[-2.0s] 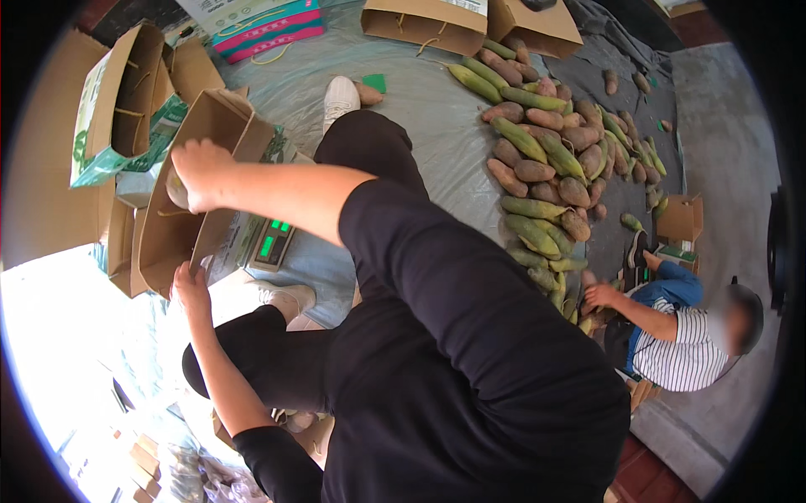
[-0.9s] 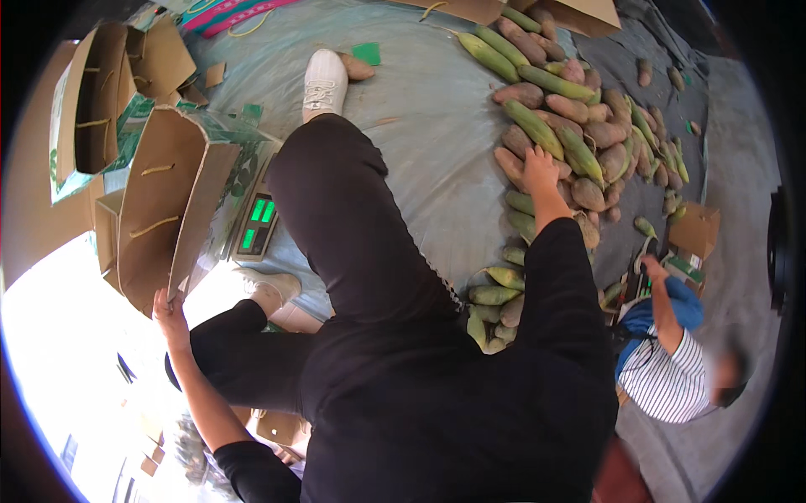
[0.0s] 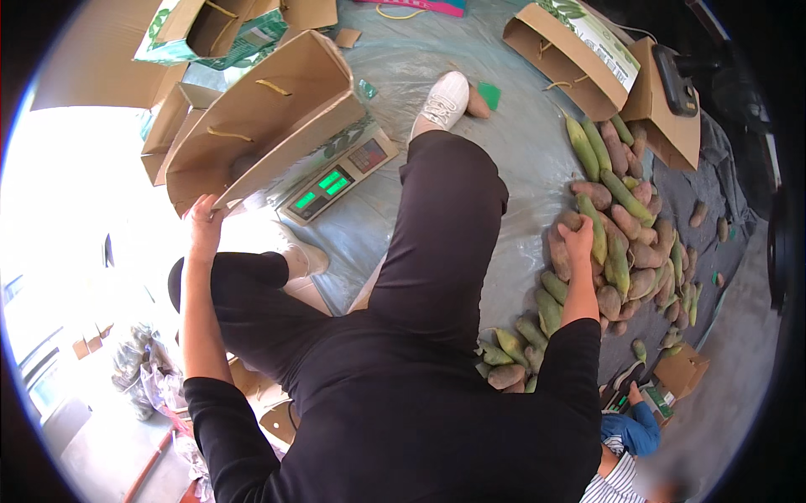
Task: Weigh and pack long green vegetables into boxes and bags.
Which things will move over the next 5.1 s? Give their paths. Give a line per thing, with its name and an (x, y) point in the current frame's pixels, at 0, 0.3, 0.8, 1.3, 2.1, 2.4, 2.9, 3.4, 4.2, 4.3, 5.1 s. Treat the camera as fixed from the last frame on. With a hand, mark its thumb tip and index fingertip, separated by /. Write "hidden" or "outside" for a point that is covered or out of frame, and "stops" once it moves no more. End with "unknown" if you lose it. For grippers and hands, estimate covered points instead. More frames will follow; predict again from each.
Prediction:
plump reddish-brown radish: (570, 223) (527, 110) (264, 73) hidden hidden hidden (278, 143) stops
long green radish: (593, 226) (593, 226) (593, 226) (593, 226) (588, 217) (589, 220) (580, 225) (545, 179) (241, 138) (270, 144) hidden
right hand: (561, 226)/(579, 214) (536, 122)/(557, 97) (276, 94)/(273, 50) (500, 119)/(508, 107) (585, 233)/(599, 219) (581, 241)/(599, 225) (573, 239)/(592, 237) (543, 192)/(554, 171) (257, 123)/(242, 93) (267, 114)/(256, 84) (547, 238)/(558, 233)

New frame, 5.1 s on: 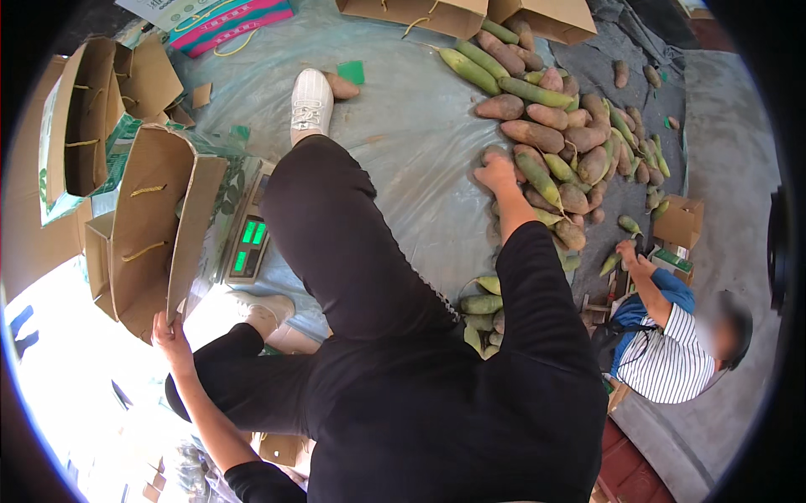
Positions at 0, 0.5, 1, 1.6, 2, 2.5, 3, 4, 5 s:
long reddish-brown radish: (495, 161) (496, 161) (497, 190) (450, 120) (260, 57) hidden hidden hidden (195, 202)
tapered light brown radish: (495, 184) (495, 184) (495, 184) (495, 184) (495, 184) (495, 184) (495, 184) (501, 188) (448, 121)
right hand: (478, 171)/(487, 161) (484, 172)/(499, 143) (480, 196)/(477, 163) (448, 130)/(463, 103) (264, 72)/(273, 8) (302, 98)/(306, 70) (453, 199)/(460, 192) (488, 175)/(483, 183) (450, 144)/(447, 147)

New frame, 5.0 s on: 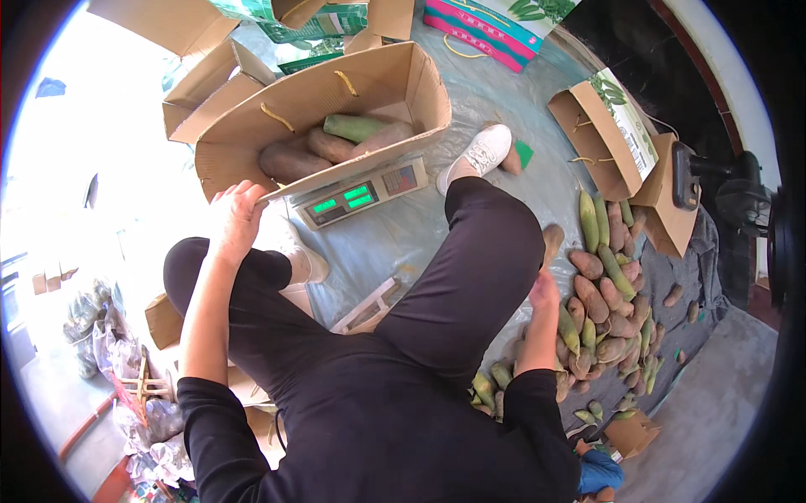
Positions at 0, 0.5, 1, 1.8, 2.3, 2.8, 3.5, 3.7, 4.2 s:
tapered light brown radish: (550, 245) (473, 78) hidden hidden hidden (332, 144) stops
green radish with long root: (568, 328) (568, 328) (568, 328) (565, 320) (548, 325) (535, 318) (552, 168) (496, 121) (343, 113)
left hand: (262, 204)/(264, 199) (260, 205)/(262, 200) (248, 204)/(248, 197) (230, 200)/(232, 189) (236, 201)/(236, 188) (255, 203)/(253, 198) (258, 205)/(260, 199) (261, 203)/(262, 199) (245, 201)/(244, 192)
right hand: (541, 263)/(535, 262) (515, 131)/(501, 106) (513, 162)/(517, 150) (562, 334)/(577, 330) (545, 343)/(561, 336) (526, 330)/(536, 333) (573, 181)/(553, 188) (520, 99)/(481, 130) (539, 199)/(547, 191)

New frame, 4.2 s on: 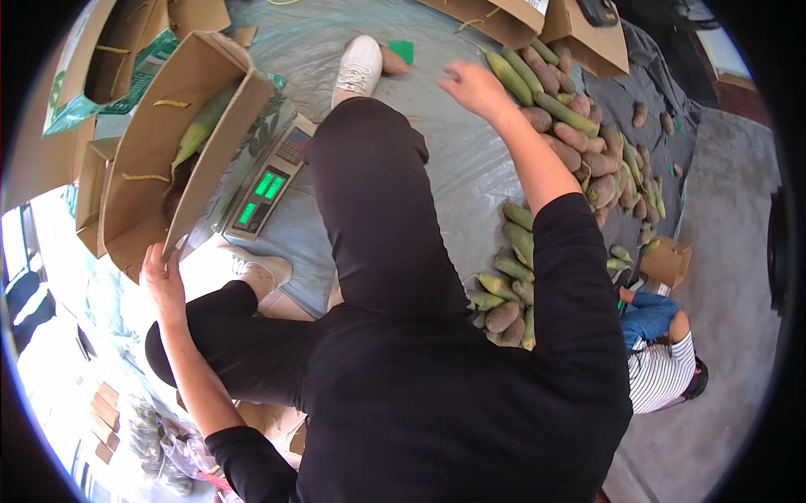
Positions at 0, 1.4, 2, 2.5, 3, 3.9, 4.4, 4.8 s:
curved green radish: (519, 215) (530, 225) (481, 81) (184, 94) (178, 159) stops
left hand: (173, 255)/(167, 248) (177, 250)/(171, 246) (182, 243)/(177, 237) (183, 240)/(176, 232) (171, 247)/(153, 236) (165, 253)/(150, 243) (167, 247)/(154, 235) (171, 243)/(156, 231)
right hand: (441, 83)/(447, 71) (516, 223)/(516, 209) (488, 91)/(496, 58) (138, 148)/(101, 115) (431, 41)/(429, 22) (453, 183)/(454, 178) (447, 194)/(451, 188) (463, 193)/(465, 186)

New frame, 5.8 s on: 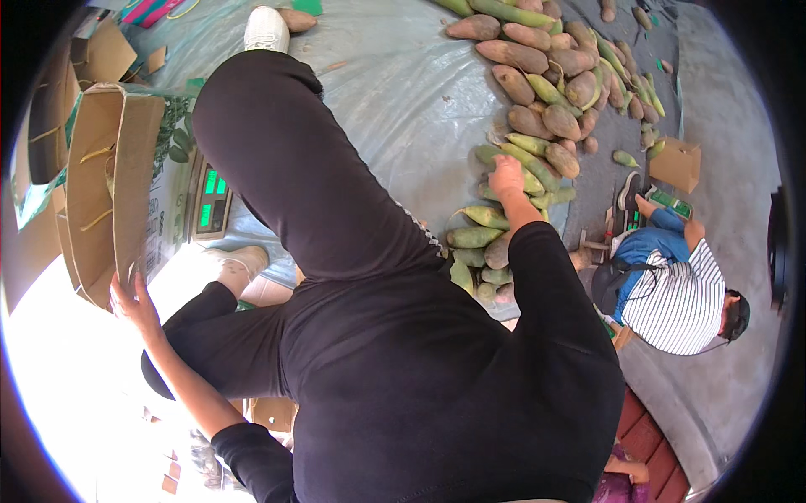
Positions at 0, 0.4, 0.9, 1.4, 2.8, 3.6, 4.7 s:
thick green radish: (506, 169) (500, 170) (473, 165) (371, 18) (139, 172) stops
left hand: (134, 275)/(116, 271) (139, 275)/(121, 268) (141, 273)/(123, 266) (130, 288)/(108, 278) (121, 301)/(103, 299) (110, 289)/(96, 290) (112, 293)/(98, 295)
right hand: (496, 174)/(497, 162) (503, 184)/(511, 159) (476, 183)/(488, 161) (383, 45)/(379, 14) (117, 78)/(118, 54) (120, 76)/(123, 50) (120, 80)/(119, 56)

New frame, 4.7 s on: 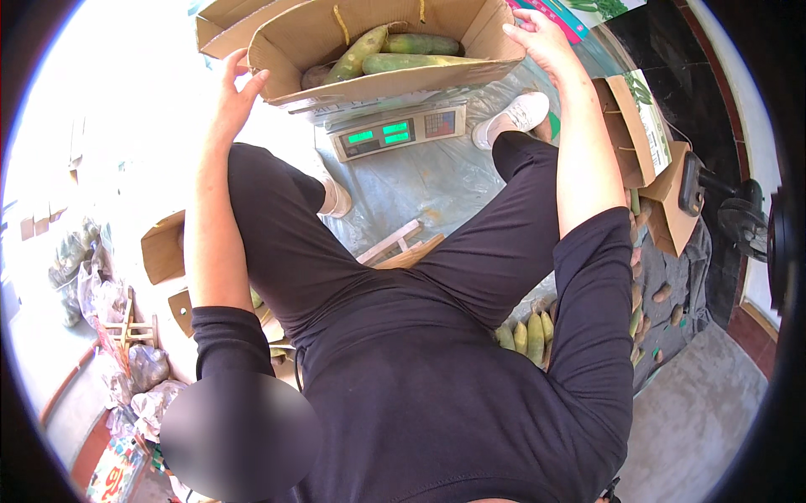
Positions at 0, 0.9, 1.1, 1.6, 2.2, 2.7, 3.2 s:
cardboard gift box with yellow rope handles: (385, 57) (385, 57) (385, 57) (388, 50) (373, 51) (211, 122) (208, 162)
left hand: (264, 72)/(245, 50) (264, 72)/(246, 51) (265, 75)/(246, 53) (268, 66)/(252, 51) (267, 83)/(258, 86) (146, 190)/(147, 191) (163, 202)/(163, 205)
right hand: (506, 27)/(514, 11) (508, 30)/(517, 14) (506, 29)/(517, 14) (512, 39)/(529, 46) (503, 27)/(518, 35) (294, 62)/(308, 65) (285, 112)/(300, 114)

